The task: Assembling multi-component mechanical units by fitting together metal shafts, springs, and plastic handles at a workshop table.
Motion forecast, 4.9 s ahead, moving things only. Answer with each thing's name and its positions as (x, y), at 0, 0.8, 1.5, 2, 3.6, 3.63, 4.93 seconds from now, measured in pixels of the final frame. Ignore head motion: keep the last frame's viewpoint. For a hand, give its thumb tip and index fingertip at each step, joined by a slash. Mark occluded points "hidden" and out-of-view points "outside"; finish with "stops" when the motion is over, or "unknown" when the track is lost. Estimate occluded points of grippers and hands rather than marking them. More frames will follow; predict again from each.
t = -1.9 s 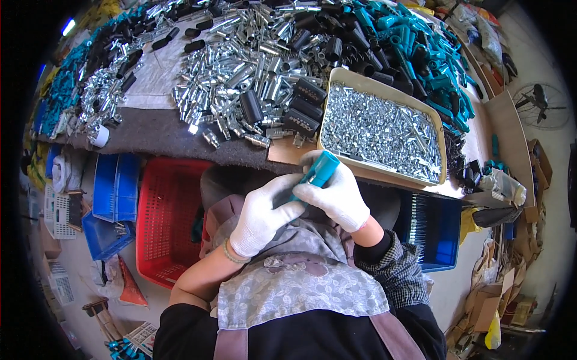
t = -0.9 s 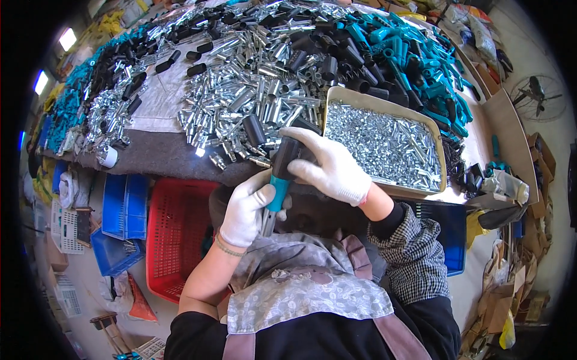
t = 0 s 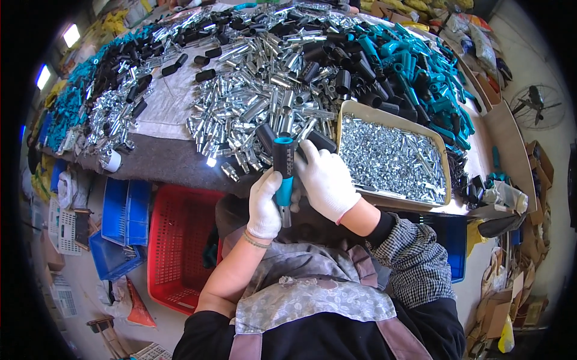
teal housing with metal shaft: (284, 189) (288, 191) (287, 203) (339, 234) (285, 251) (286, 253) (290, 255)
black plastic sleeve: (283, 158) (292, 161) (297, 173) (366, 232) (314, 250) stops
dark coil spring: hidden hidden (320, 120) (393, 226) hidden hidden hidden
left hand: (274, 171)/(293, 172) (286, 174)/(297, 172) (289, 187)/(296, 178) (360, 254)/(353, 219) (298, 264)/(304, 238) (299, 266)/(304, 240) (305, 260)/(303, 248)
right hand: (307, 180)/(302, 157) (294, 93)/(294, 90) (330, 125)/(322, 115) (404, 220)/(389, 210) (368, 259)/(354, 238) (365, 260)/(351, 241) (414, 220)/(392, 206)

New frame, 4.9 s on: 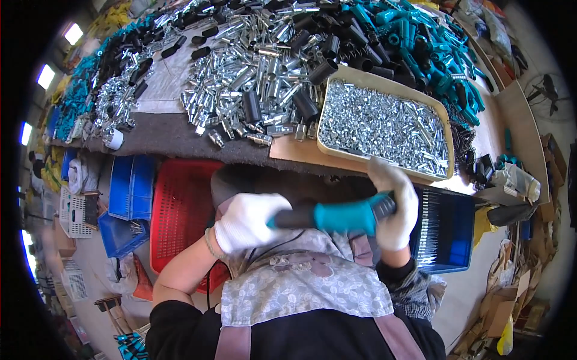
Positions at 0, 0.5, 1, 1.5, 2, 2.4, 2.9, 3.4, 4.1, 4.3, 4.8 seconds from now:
teal housing with metal shaft: (271, 221) (270, 239) (269, 218) (269, 228) (298, 201) (296, 207) (307, 232) (312, 220) (312, 221) (315, 220) (329, 215)
black plastic sleeve: (295, 219) (289, 240) (284, 213) (290, 227) hidden hidden hidden hidden hidden hidden (311, 223)
teal pistol-grip handle: (352, 217) (340, 244) (311, 207) (332, 228) (325, 240) (357, 221) (365, 225) (372, 229) (377, 227) (377, 227) (300, 215)
silver threaded nozzle fitting: (216, 139) (216, 139) (216, 139) (216, 139) (233, 158) (250, 177) (269, 203) (268, 199) (271, 204) (274, 204) (378, 178)
left hand: (287, 228)/(285, 214) (275, 230)/(278, 220) (280, 224)/(275, 213) (266, 229)/(265, 222) (218, 151)/(224, 138) (243, 163)/(245, 163) (260, 210)/(275, 185) (268, 207)/(271, 192) (267, 212)/(272, 199) (260, 214)/(274, 211) (295, 234)/(298, 187)
right hand: (404, 187)/(378, 169) (354, 211)/(343, 194) (342, 218)/(326, 203) (323, 182)/(320, 183) (293, 217)/(288, 201) (290, 217)/(286, 183) (297, 226)/(289, 226) (296, 225)/(297, 212) (298, 226)/(301, 211) (299, 226)/(302, 211) (347, 211)/(328, 201)

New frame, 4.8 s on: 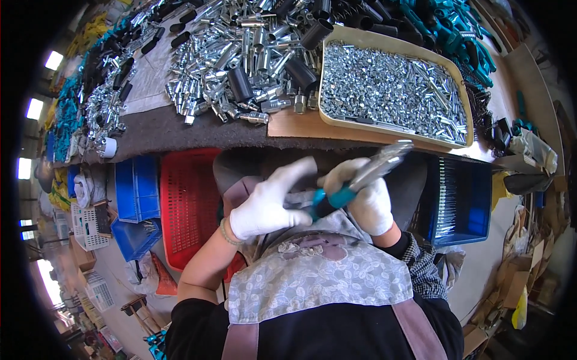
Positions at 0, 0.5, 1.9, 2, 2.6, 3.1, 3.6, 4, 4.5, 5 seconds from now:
teal housing with metal shaft: (342, 197) hidden hidden hidden hidden hidden hidden hidden (204, 173) (216, 186)
black plastic sleeve: (323, 208) hidden hidden hidden hidden hidden hidden hidden (187, 181) (207, 195)
teal pistol-grip handle: (309, 198) (314, 199) hidden hidden hidden hidden hidden hidden (160, 198) (196, 209)
silver threaded nozzle fitting: (395, 152) hidden hidden hidden hidden hidden hidden hidden (220, 166) hidden
left hand: (306, 219)/(304, 166) (319, 207)/(321, 179) (321, 190)/(316, 183) (321, 191)/(317, 184) (323, 185)/(318, 180) (324, 189)/(320, 184) (322, 185)/(319, 179) (323, 184)/(318, 179) (164, 215)/(159, 198) (193, 210)/(196, 210)
right hand: (362, 192)/(340, 180) (339, 162)/(339, 156) (312, 166)/(316, 156) (313, 166)/(316, 158) (315, 158)/(316, 155) (310, 159)/(314, 153) (312, 165)/(315, 156) (315, 165)/(317, 158) (362, 161)/(354, 160) (318, 178)/(312, 177)

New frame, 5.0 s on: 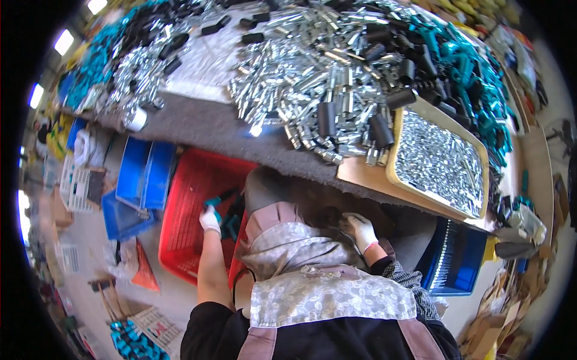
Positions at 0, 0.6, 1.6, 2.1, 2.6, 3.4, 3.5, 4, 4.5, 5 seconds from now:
silver metal shaft: hidden hidden (251, 83) (366, 188) (390, 230) (387, 196) (394, 202) (390, 230) (381, 248) (383, 249)
slotted metal tube: hidden hidden (343, 66) (377, 213) (394, 254) (409, 218) (413, 229) (407, 241) (393, 252) (395, 252)
short coil spring: hidden hidden hidden hidden hidden (425, 230) (417, 239) (419, 247) hidden hidden
left hand: (209, 204)/(211, 205) (243, 177)/(250, 175) (241, 103)/(246, 83) (370, 203)/(377, 195) (397, 248)/(391, 221) (389, 195)/(375, 152) (397, 203)/(385, 162) (390, 240)/(394, 216) (381, 258)/(389, 246) (382, 257)/(390, 245)
right hand: (350, 217)/(344, 214) (353, 213)/(343, 208) (358, 72)/(357, 66) (382, 227)/(380, 212) (403, 241)/(376, 237) (428, 244)/(434, 227) (415, 251)/(420, 232) (422, 241)/(410, 230) (450, 239)/(451, 231) (445, 251)/(445, 246)

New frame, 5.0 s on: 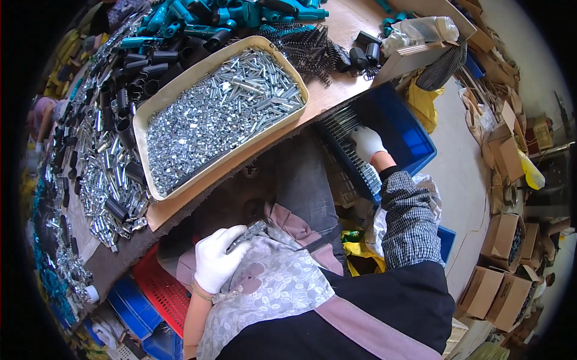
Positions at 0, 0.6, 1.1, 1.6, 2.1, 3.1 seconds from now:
silver metal shaft: (240, 240) (213, 232) (178, 246) (180, 260) (181, 255) (188, 270)
slotted metal tube: (257, 229) (218, 208) (179, 226) (184, 233) (183, 234) (198, 251)
short coil spring: hidden (222, 191) (180, 211) (187, 214) (185, 216) (205, 241)
thin metal rod: hidden (241, 217) (207, 234) (213, 245) (213, 243) (223, 221)
left hand: (249, 246)/(243, 231) (224, 243)/(209, 220) (189, 252)/(173, 234) (192, 262)/(177, 240) (185, 258)/(180, 238) (194, 270)/(181, 254)
right hand: (356, 142)/(352, 138) (248, 211)/(245, 201) (206, 239)/(205, 234) (219, 251)/(215, 245) (217, 251)/(212, 242) (225, 224)/(224, 219)

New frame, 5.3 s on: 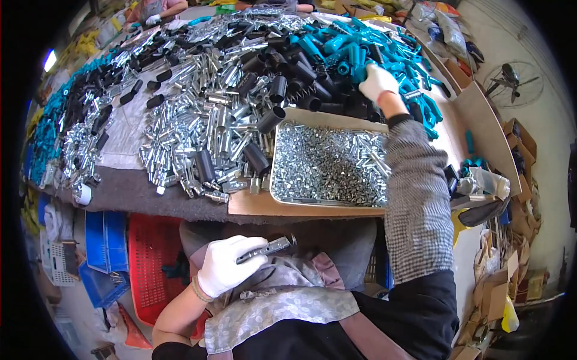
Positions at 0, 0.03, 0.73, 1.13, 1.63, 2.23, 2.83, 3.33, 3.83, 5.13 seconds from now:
silver metal shaft: (254, 254) (251, 253) (250, 263) (256, 272) hidden hidden hidden hidden hidden hidden
slotted metal tube: (279, 244) (275, 243) (265, 259) hidden hidden hidden hidden hidden hidden hidden
teal slotted housing: (371, 63) (364, 67) (307, 246) (290, 267) (286, 276) (297, 266) (274, 266) (283, 266) (285, 254) (279, 255)
black oval plastic cap: (371, 110) (371, 110) (343, 130) stops
left hand: (264, 259)/(262, 244) (262, 258)/(260, 243) (265, 267)/(264, 249) (273, 284)/(272, 258) (290, 293)/(293, 265) (289, 283)/(293, 257) (280, 276)/(279, 254) (279, 281)/(281, 257) (271, 270)/(276, 246) (265, 267)/(272, 228)
right hand: (365, 80)/(367, 75) (364, 81)/(369, 74) (325, 253)/(316, 230) (301, 274)/(292, 258) (290, 281)/(276, 255) (369, 156)/(369, 156) (292, 263)/(290, 260) (293, 274)/(296, 259) (296, 203)/(300, 197) (278, 245)/(279, 237)

